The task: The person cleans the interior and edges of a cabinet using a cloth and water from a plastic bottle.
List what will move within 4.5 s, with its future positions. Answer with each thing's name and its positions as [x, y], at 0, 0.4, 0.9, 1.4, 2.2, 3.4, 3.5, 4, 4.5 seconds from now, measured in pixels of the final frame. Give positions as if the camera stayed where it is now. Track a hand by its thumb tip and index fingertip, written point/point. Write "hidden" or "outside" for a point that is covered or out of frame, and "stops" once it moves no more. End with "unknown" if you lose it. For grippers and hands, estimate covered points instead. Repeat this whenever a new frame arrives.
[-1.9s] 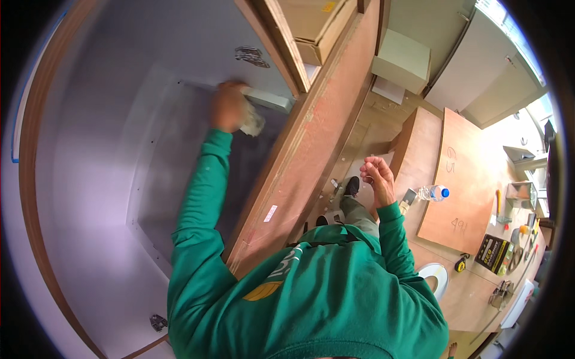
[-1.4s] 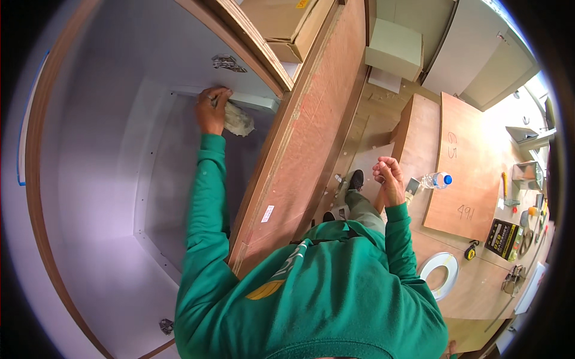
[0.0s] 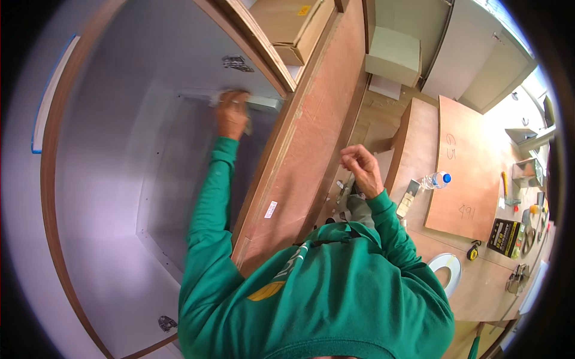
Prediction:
crumpled off-white cloth: [247, 123] [262, 131] [258, 124] [337, 139] [358, 166] [358, 167] [360, 166] [339, 143] [335, 140]
left hand: [245, 97]/[250, 95] [262, 99]/[264, 97] [242, 98]/[245, 97] [323, 142]/[328, 144] [276, 105]/[274, 102] [315, 125]/[314, 120] [311, 124]/[310, 118] [319, 125]/[313, 125] [307, 116]/[305, 126]
right hand: [346, 158]/[343, 154] [337, 164]/[333, 160] [356, 166]/[354, 163] [325, 155]/[325, 129] [368, 163]/[368, 151] [369, 162]/[370, 149] [369, 160]/[371, 147] [351, 134]/[349, 118] [345, 132]/[342, 119]

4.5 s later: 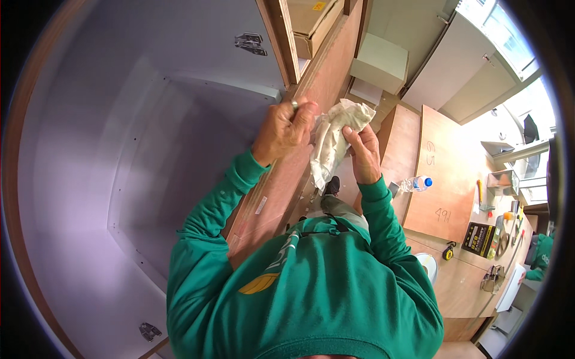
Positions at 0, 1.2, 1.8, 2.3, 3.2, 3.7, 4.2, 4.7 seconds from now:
crumpled off-white cloth: [335, 136] [187, 109] [214, 104] [200, 113] [210, 121] [209, 108] [248, 121] [254, 132]
left hand: [315, 109]/[310, 119] [173, 87]/[166, 80] [205, 81]/[210, 76] [196, 79]/[201, 74] [209, 87]/[216, 81] [200, 77]/[199, 74] [236, 89]/[245, 84] [261, 93]/[265, 89]
right hand: [347, 130]/[343, 116] outside [340, 201]/[332, 203] [356, 166]/[351, 169] [359, 153]/[355, 156] [373, 154]/[369, 156] [363, 144]/[360, 146] [363, 147]/[359, 150]

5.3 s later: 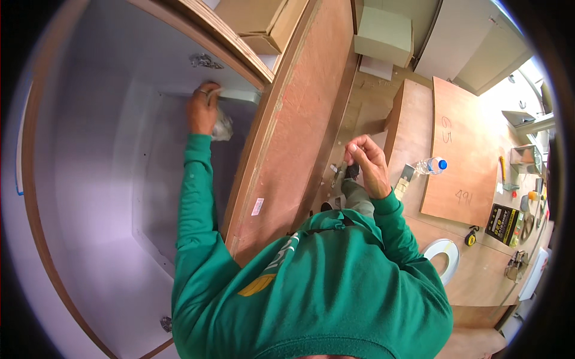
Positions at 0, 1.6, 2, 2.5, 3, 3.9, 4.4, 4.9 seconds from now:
crumpled off-white cloth: [222, 125] [249, 129] [250, 144] [250, 132] [214, 120] [182, 108] [185, 108] [174, 111]
left hand: [219, 93]/[220, 90] [242, 94]/[245, 93] [253, 101]/[255, 98] [249, 93]/[251, 90] [199, 91]/[201, 88] [162, 91]/[162, 89] stops
right hand: [352, 148]/[349, 150] [347, 156]/[345, 158] [343, 167]/[342, 169] [329, 167]/[330, 169] [327, 176]/[328, 178] [338, 144]/[338, 148] [315, 126]/[317, 130] [314, 120]/[316, 123]

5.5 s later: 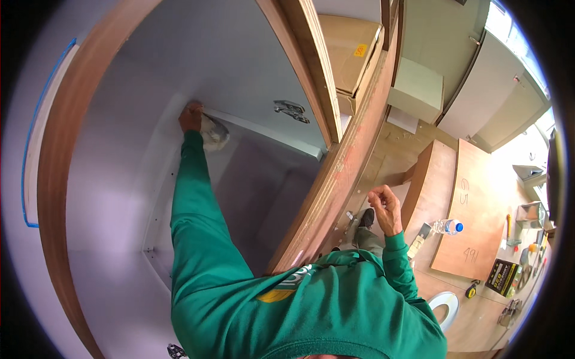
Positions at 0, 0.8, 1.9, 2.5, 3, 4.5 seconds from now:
crumpled off-white cloth: [213, 133] [211, 138] [253, 143] [275, 157] [227, 134] [328, 143]
left hand: [199, 110]/[200, 108] [195, 109]/[196, 112] [226, 124]/[221, 125] [254, 134]/[249, 136] [204, 114]/[201, 116] [322, 143]/[317, 144]
right hand: [371, 194]/[371, 195] [377, 191]/[376, 193] [378, 186]/[378, 188] [372, 190]/[373, 192] [378, 220]/[379, 220] [367, 224]/[370, 222]

